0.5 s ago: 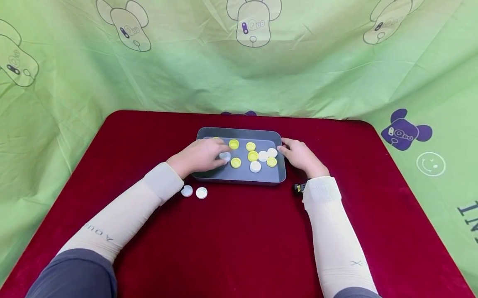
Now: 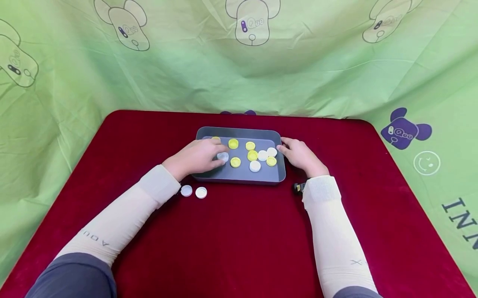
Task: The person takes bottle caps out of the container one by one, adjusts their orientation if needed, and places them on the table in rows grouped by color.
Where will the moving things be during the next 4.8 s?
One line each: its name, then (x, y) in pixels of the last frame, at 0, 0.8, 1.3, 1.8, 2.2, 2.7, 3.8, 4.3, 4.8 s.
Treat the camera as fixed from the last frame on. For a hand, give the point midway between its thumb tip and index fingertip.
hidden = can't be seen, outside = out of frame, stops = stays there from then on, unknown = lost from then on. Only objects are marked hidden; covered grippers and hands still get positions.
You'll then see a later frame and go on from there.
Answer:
white bottle cap: (223, 157) (222, 159) (220, 160) (218, 161) (217, 162) (217, 166) (213, 176) (212, 179) (212, 181)
left hand: (231, 158) (229, 160) (227, 161) (225, 162) (224, 162) (224, 166) (220, 176) (219, 179) (219, 182)

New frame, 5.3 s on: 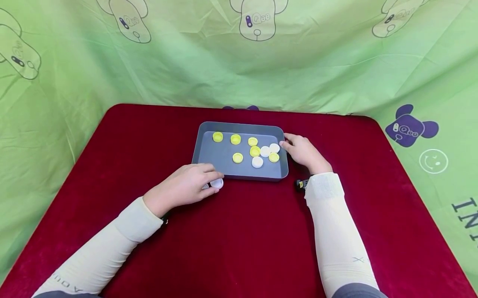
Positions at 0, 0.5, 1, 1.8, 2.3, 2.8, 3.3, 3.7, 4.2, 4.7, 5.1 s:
left hand: (224, 184) (225, 188) (226, 189) (226, 191) (224, 191) (225, 192) (226, 192) (226, 191) (227, 186) (223, 176) (227, 167)

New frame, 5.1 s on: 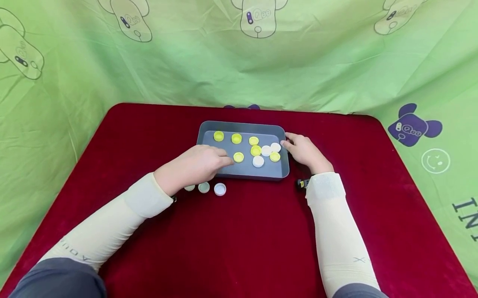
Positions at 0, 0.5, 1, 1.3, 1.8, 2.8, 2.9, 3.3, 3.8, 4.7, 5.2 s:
left hand: (228, 165) (237, 161) (247, 162) (249, 161) (254, 158) (263, 163) (263, 163) (267, 164) (268, 166) stops

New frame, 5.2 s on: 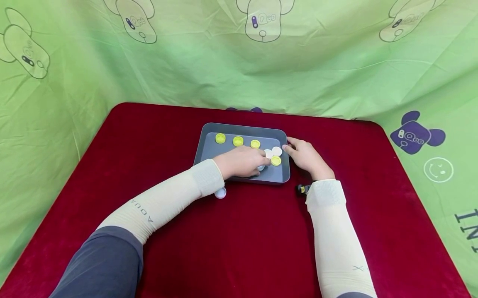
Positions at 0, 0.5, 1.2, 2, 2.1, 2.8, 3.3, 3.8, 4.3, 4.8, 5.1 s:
white bottle cap: (261, 168) (261, 168) (261, 169) (260, 168) (260, 169) (261, 166) (259, 165) (257, 165) (255, 166) (253, 165) (250, 166)
left hand: (268, 172) (267, 171) (268, 170) (267, 170) (267, 170) (268, 167) (266, 166) (265, 166) (264, 166) (262, 166) (259, 167)

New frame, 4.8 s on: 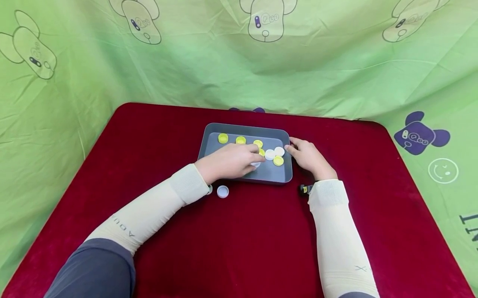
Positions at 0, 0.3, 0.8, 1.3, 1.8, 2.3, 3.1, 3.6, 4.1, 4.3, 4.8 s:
white bottle cap: (255, 165) (252, 165) (250, 167) (248, 168) (246, 171) (245, 173) (242, 178) (241, 184) (241, 186) stops
left hand: (264, 166) (261, 167) (259, 169) (257, 170) (254, 171) (253, 174) (251, 180) (250, 185) (250, 188) (249, 188) (246, 190)

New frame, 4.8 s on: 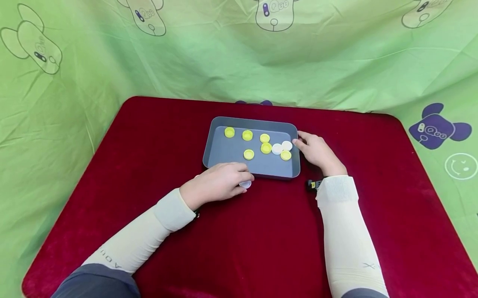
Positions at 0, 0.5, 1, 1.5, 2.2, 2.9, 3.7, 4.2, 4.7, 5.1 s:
left hand: (253, 186) (254, 187) (255, 189) (254, 190) (253, 191) (252, 191) (252, 191) (253, 191) (250, 179) (249, 172)

